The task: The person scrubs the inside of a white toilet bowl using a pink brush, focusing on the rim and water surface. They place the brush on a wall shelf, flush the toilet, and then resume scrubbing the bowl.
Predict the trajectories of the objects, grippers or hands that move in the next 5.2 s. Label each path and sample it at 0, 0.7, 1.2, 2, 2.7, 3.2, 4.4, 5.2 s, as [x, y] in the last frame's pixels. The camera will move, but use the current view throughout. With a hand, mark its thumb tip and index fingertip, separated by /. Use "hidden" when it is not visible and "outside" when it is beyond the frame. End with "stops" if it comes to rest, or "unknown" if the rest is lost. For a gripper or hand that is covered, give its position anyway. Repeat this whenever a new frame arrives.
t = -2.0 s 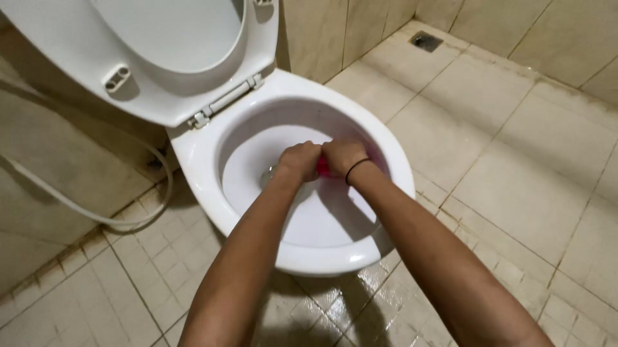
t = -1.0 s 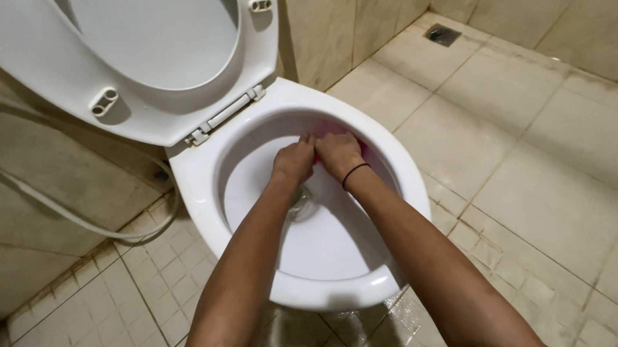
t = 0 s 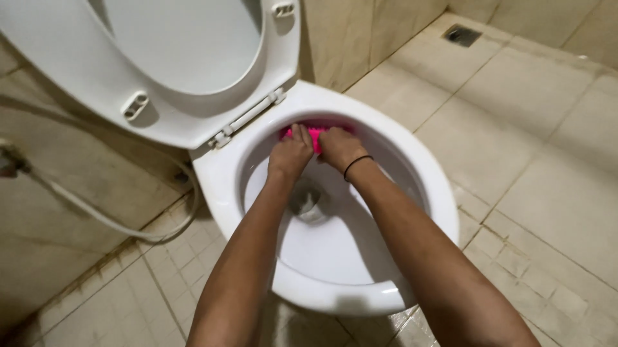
pink scrub brush: [315, 136] [296, 145] [292, 150] [292, 221] [321, 210] [324, 217] [355, 214] [355, 186]
left hand: [299, 147]/[300, 126] [286, 158]/[280, 147] [288, 159]/[283, 152] [273, 209]/[273, 202] [297, 208]/[297, 201] [305, 233]/[303, 218] [337, 239]/[330, 218] [339, 199]/[337, 186]
right hand: [319, 161]/[326, 151] [307, 167]/[310, 164] [299, 165]/[301, 168] [291, 224]/[294, 209] [319, 212]/[329, 198] [334, 218]/[335, 200] [373, 214]/[369, 198] [366, 185]/[368, 177]

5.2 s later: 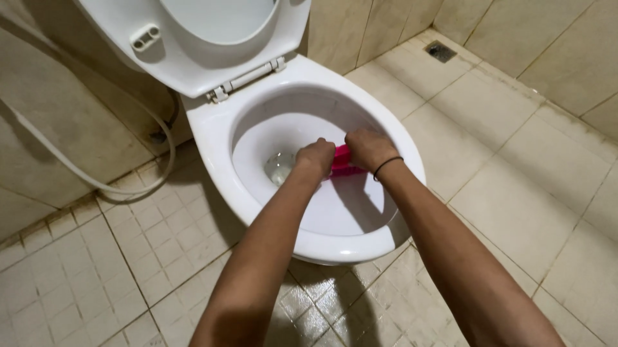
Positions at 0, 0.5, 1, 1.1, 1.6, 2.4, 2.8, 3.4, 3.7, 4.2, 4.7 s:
pink scrub brush: [342, 160] [348, 162] [340, 142] [337, 134] [318, 114] [324, 105] [338, 107] [349, 136] [351, 141] [342, 141] [343, 151]
left hand: [324, 172]/[324, 159] [325, 173]/[324, 163] [323, 141]/[327, 139] [323, 130]/[325, 127] [302, 109]/[297, 107] [310, 110]/[311, 113] [323, 110]/[323, 112] [340, 124]/[340, 130] [336, 133]/[336, 139] [324, 136]/[327, 136] [323, 154]/[324, 149]
right hand: [353, 160]/[356, 153] [358, 170]/[360, 153] [354, 144]/[354, 141] [352, 140]/[354, 139] [327, 123]/[328, 122] [338, 120]/[336, 121] [350, 130]/[347, 127] [361, 141]/[360, 138] [365, 144]/[365, 143] [360, 138]/[358, 140] [360, 142]/[358, 140]

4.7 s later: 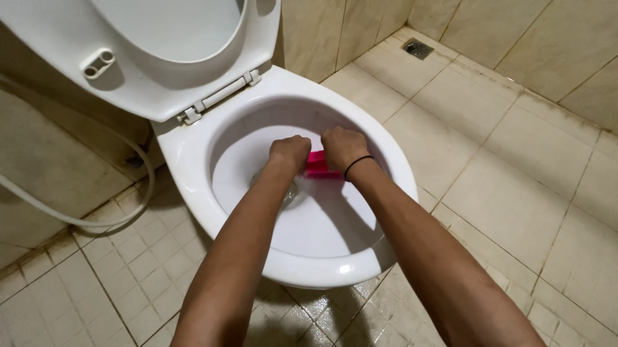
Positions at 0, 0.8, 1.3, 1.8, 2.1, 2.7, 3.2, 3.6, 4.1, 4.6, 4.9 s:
pink scrub brush: [319, 165] [322, 198] [289, 208] [257, 171] [260, 145] [272, 127] [268, 134] [280, 139] [307, 166] [300, 189] [291, 209]
left hand: [298, 169]/[299, 164] [293, 205]/[294, 189] [266, 197]/[267, 185] [232, 172]/[231, 168] [245, 153]/[242, 156] [259, 139]/[258, 145] [249, 147]/[248, 151] [269, 144]/[269, 149] [290, 159]/[291, 160] [274, 194]/[278, 183] [267, 195]/[269, 187]
right hand: [334, 154]/[332, 152] [330, 208]/[342, 190] [295, 219]/[303, 200] [264, 187]/[270, 179] [270, 168]/[275, 161] [289, 154]/[291, 142] [286, 156]/[288, 144] [296, 140]/[296, 142] [321, 152]/[319, 150] [309, 194]/[308, 178] [287, 213]/[299, 211]

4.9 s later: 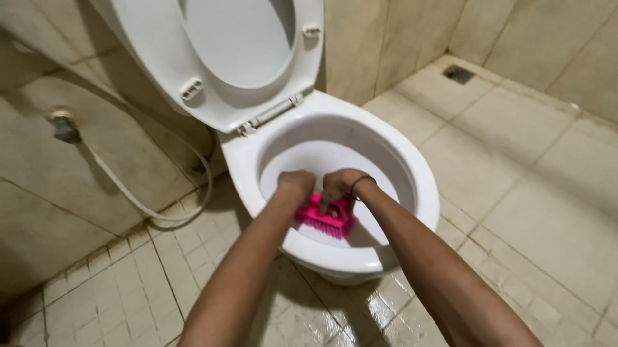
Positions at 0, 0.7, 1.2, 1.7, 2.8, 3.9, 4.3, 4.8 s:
pink scrub brush: [323, 214] [302, 201] [315, 209] [337, 205] [347, 191] [352, 189] [350, 184] [357, 195]
left hand: [303, 201]/[305, 194] [283, 200]/[279, 189] [298, 203]/[298, 192] [313, 218]/[312, 200] [331, 210]/[321, 196] [339, 211]/[326, 198] [336, 200]/[329, 192] [338, 212]/[330, 194]
right hand: [320, 215]/[331, 215] [298, 205]/[307, 200] [319, 215]/[324, 200] [348, 209]/[345, 190] [359, 197]/[359, 179] [364, 196]/[363, 178] [367, 179]/[364, 175] [368, 199]/[369, 184]

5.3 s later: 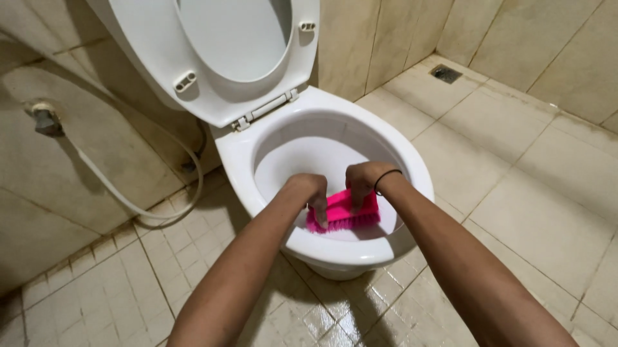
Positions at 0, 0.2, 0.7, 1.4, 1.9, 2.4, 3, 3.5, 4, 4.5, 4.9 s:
pink scrub brush: [342, 210] [335, 196] [314, 168] [279, 142] [298, 136] [317, 122] [328, 117] [327, 117] [323, 119] [304, 129] [293, 134]
left hand: [321, 222]/[312, 200] [314, 219]/[308, 199] [289, 175]/[293, 159] [259, 157]/[253, 128] [274, 144]/[274, 123] [299, 131]/[295, 106] [306, 124]/[305, 103] [308, 126]/[306, 104] [301, 126]/[300, 109] [285, 142]/[281, 123] [274, 151]/[268, 129]
right hand: [353, 210]/[356, 194] [350, 205]/[349, 187] [330, 185]/[326, 166] [295, 150]/[289, 133] [317, 146]/[310, 127] [337, 128]/[330, 110] [343, 126]/[340, 107] [343, 126]/[339, 107] [344, 126]/[335, 108] [328, 135]/[313, 118] [319, 137]/[301, 122]

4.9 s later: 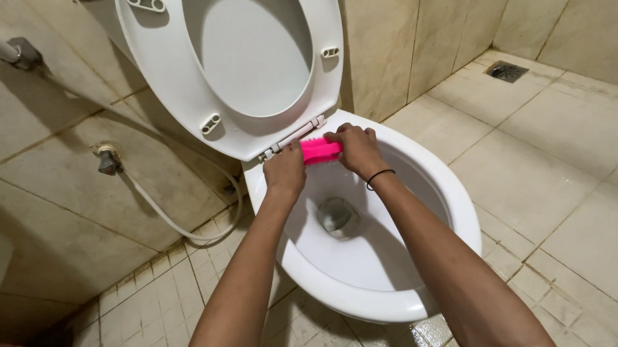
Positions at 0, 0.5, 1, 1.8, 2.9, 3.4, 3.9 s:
pink scrub brush: [318, 150] [310, 158] [309, 158] [330, 148] [345, 127] [342, 125] [326, 145]
left hand: [299, 168]/[292, 146] [294, 177]/[283, 153] [291, 177]/[283, 156] [308, 157]/[306, 139] [316, 132]/[320, 109] [316, 137]/[316, 119] [298, 153]/[296, 143]
right hand: [345, 153]/[326, 138] [336, 157]/[318, 144] [336, 158]/[315, 145] [353, 150]/[341, 141] [358, 146]/[366, 99] [352, 143]/[362, 111] [336, 161]/[342, 133]

